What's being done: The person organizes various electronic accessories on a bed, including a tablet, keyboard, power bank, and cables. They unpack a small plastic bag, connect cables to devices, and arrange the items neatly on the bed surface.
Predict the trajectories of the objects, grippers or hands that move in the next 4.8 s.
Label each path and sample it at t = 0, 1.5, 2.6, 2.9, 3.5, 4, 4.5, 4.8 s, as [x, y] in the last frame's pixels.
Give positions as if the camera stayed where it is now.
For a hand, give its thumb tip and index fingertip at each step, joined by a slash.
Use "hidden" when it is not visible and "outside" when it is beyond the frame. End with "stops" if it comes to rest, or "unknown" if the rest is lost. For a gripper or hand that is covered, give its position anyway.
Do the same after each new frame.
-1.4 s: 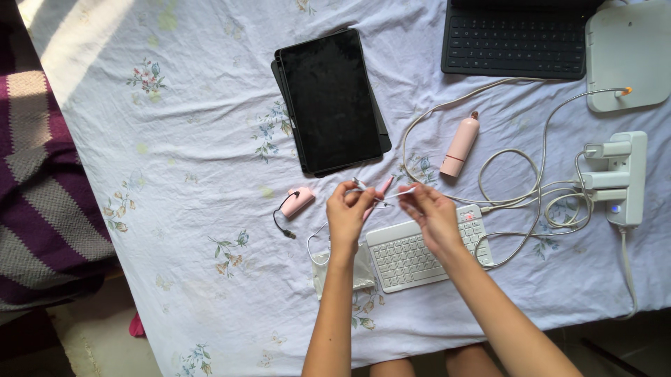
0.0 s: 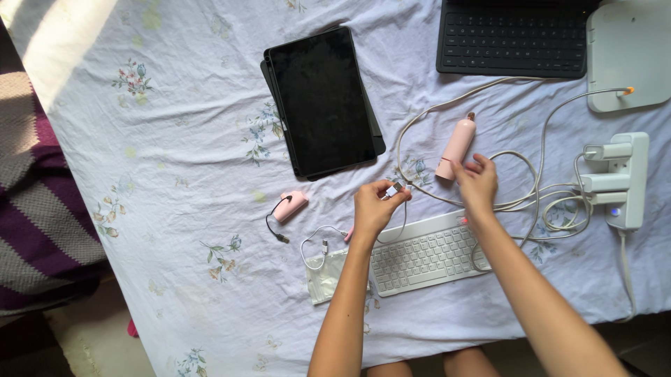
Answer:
pink cylindrical device: [456, 148] [446, 163] [455, 153] [373, 189] [334, 186] [335, 192] [339, 198] [339, 198]
short white USB cable: [402, 227] [419, 255] [385, 221] [299, 241] [275, 261] [285, 270] [307, 268] [307, 268]
left hand: [409, 192]/[405, 190] [426, 191]/[424, 194] [318, 193]/[328, 191] [237, 231]/[244, 225] [228, 255]/[229, 255] [252, 252]/[241, 242] [295, 231]/[294, 217] [390, 222]/[393, 209]
right hand: [453, 160]/[470, 154] [454, 166]/[430, 165] [452, 162]/[446, 157] [372, 198]/[370, 193] [333, 193]/[341, 188] [342, 201]/[358, 186] [467, 237]/[472, 217] [553, 237]/[556, 218]

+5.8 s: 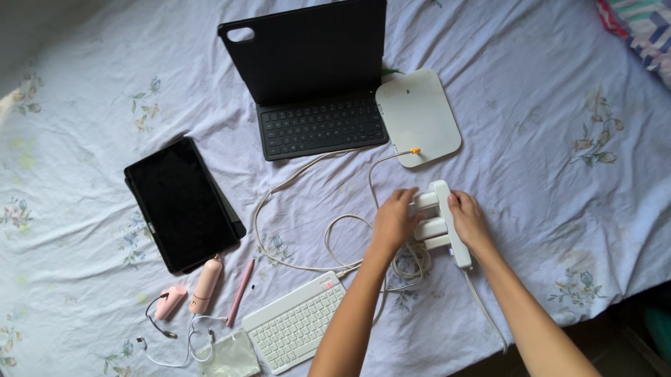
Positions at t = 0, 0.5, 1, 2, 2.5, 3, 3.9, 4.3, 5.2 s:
small white cube charger: [426, 200] [433, 205] [430, 204] [342, 206] [350, 186] [350, 186] [350, 186] [350, 186] [365, 195]
grey cable with orange tip: [374, 199] [374, 199] [374, 199] [372, 242] [374, 266] stops
white LED mirror: [418, 117] [418, 117] [418, 117] [411, 117] [415, 113] [419, 103] [451, 133] [481, 119] [501, 84]
white power strip: [451, 224] [459, 227] [455, 227] [463, 214] stops
left hand: [422, 216]/[416, 189] [434, 213]/[431, 199] [426, 215]/[425, 204] [353, 215]/[339, 202] [409, 155]/[398, 130] [415, 147]/[413, 143] [423, 146]/[419, 149] [369, 153]/[371, 152] [362, 216]/[364, 190]
right hand: [452, 196]/[451, 192] [451, 183]/[449, 195] [450, 182]/[448, 199] [447, 143]/[445, 147] [439, 146]/[437, 144] [436, 137]/[459, 123] [450, 170]/[454, 155] [486, 151]/[489, 132] [496, 151]/[520, 134]

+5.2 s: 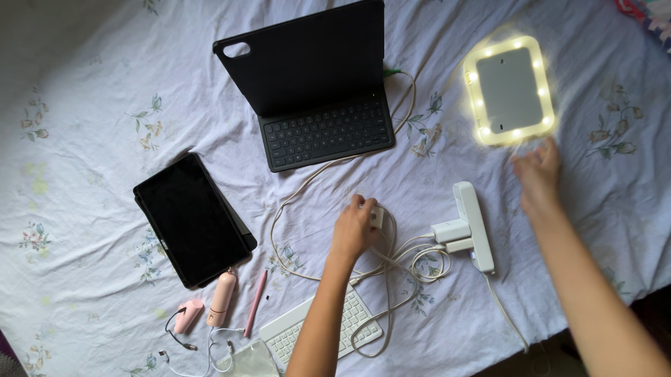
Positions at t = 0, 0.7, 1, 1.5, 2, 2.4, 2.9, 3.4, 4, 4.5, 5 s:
short white stylus cable: [211, 355] [211, 355] [211, 355] [211, 355] [211, 355] [211, 355] [211, 355] [211, 355] hidden hidden [201, 337]
small white cube charger: [375, 217] [375, 270] [340, 324] [518, 312] [559, 276] [579, 259] [577, 247] [661, 225] [475, 282] outside [217, 349]
grey cable with orange tip: [388, 283] [405, 219] [462, 165] [575, 240] [520, 198] [574, 206] [575, 209] [570, 211] [578, 213] stops
left hand: [372, 229]/[374, 201] [374, 217]/[367, 172] [371, 245]/[346, 184] [533, 311]/[518, 264] [579, 253]/[594, 236] [557, 260]/[555, 236] [558, 252]/[553, 248] [562, 266]/[567, 275] [487, 273]/[472, 242] [309, 344]/[303, 318] [246, 339]/[235, 334]
right hand: [515, 159]/[540, 141] [398, 245]/[393, 224] [506, 226]/[499, 189] [603, 235]/[572, 219] [639, 266]/[664, 250] [587, 259]/[576, 258] [584, 240]/[555, 235] outside/[644, 206] [488, 265]/[475, 256] [321, 337]/[318, 330] [293, 303]/[297, 298]

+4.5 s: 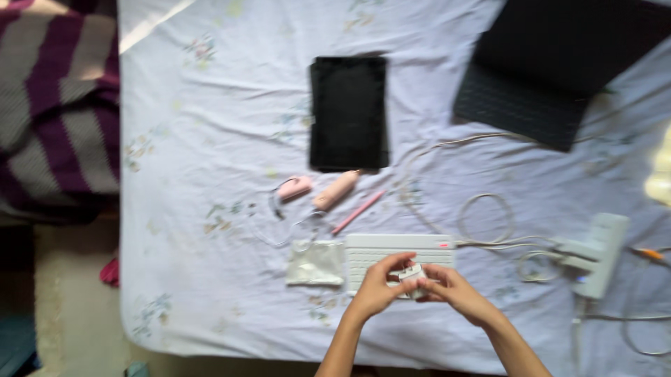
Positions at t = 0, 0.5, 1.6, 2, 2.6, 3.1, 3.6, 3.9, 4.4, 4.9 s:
short white stylus cable: hidden [302, 222] [316, 220] [318, 221] [312, 244] stops
small white cube charger: [411, 276] [379, 240] [360, 228] [364, 232] [388, 230] [368, 231] [377, 231] [435, 257] [632, 312] [653, 297]
left hand: [412, 279]/[413, 255] [325, 245]/[318, 236] [346, 235]/[347, 236] [346, 237]/[347, 240] [288, 240]/[288, 236] [269, 214]/[263, 213] [261, 225]/[254, 213] [322, 253]/[326, 244] [436, 245]/[441, 236] [557, 248]/[565, 243]
right hand: [421, 280]/[409, 274] [390, 239]/[384, 237] [372, 229]/[361, 227] [378, 231]/[369, 226] [398, 231]/[403, 221] [382, 230]/[375, 230] [387, 234]/[387, 231] [440, 264]/[443, 253] [632, 322]/[626, 307] [644, 299]/[653, 292]

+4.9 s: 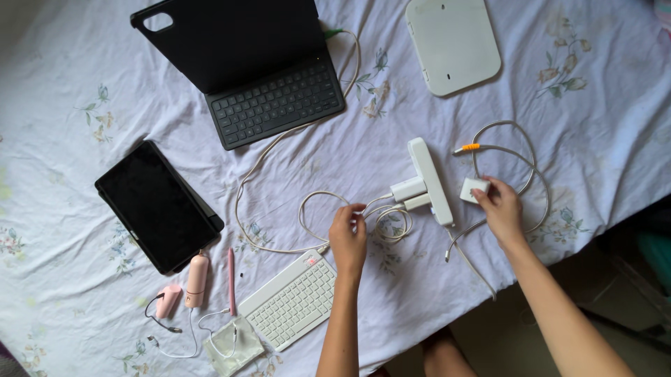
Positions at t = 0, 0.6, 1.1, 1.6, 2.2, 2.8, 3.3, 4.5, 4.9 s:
large white charger: [408, 188] [412, 189] [421, 191] [419, 189] [417, 189] [415, 190] [343, 200] [327, 173] [327, 173]
black keyboard case: [255, 68] [255, 68] [255, 68] [255, 68] [255, 68] [255, 68] [255, 68] [266, 90] [261, 87]
white power strip: [431, 181] [425, 179] [431, 185] [428, 183] [429, 182] [427, 185] [424, 181] [407, 180] [407, 180]
left hand: [360, 214]/[363, 206] [411, 196]/[399, 182] [427, 195]/[406, 192] [428, 192]/[406, 195] [428, 190]/[409, 192] [426, 192]/[407, 196] [352, 204]/[339, 194] [186, 105]/[203, 118] [194, 111]/[210, 108]
right hand: [476, 191]/[483, 178] [431, 179]/[433, 168] [430, 159]/[431, 165] [427, 153]/[426, 161] [427, 154]/[425, 161] [425, 158]/[423, 165] [426, 168]/[430, 173] [333, 57]/[337, 64] [329, 63]/[322, 69]

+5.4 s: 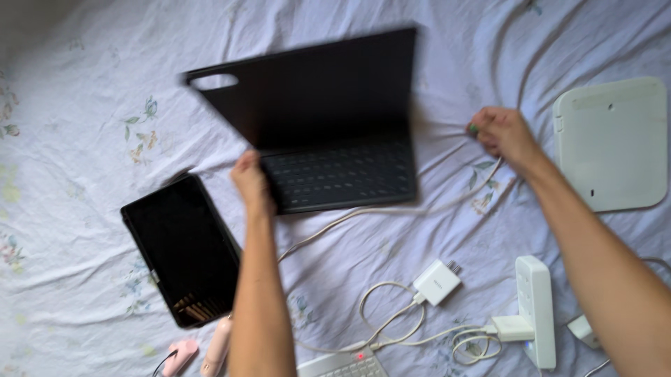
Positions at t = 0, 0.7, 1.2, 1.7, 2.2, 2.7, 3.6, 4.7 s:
large white charger: [436, 282] [436, 282] [450, 275] [574, 364] outside outside outside outside
white cable with green tip: [315, 236] [319, 228] [280, 265] [308, 321] [259, 293] [323, 261] outside outside
black keyboard case: [325, 126] [342, 111] stops
left hand: [251, 148]/[259, 153] [297, 214]/[302, 204] [438, 297]/[428, 289] outside/[416, 367] [314, 315]/[287, 277] [364, 247]/[370, 231] outside outside
right hand: [469, 116]/[464, 132] [481, 197]/[484, 176] [459, 262]/[474, 247] [595, 310]/[554, 294] outside/[553, 370] outside/[553, 368] [373, 371]/[363, 349] [297, 374]/[298, 367]

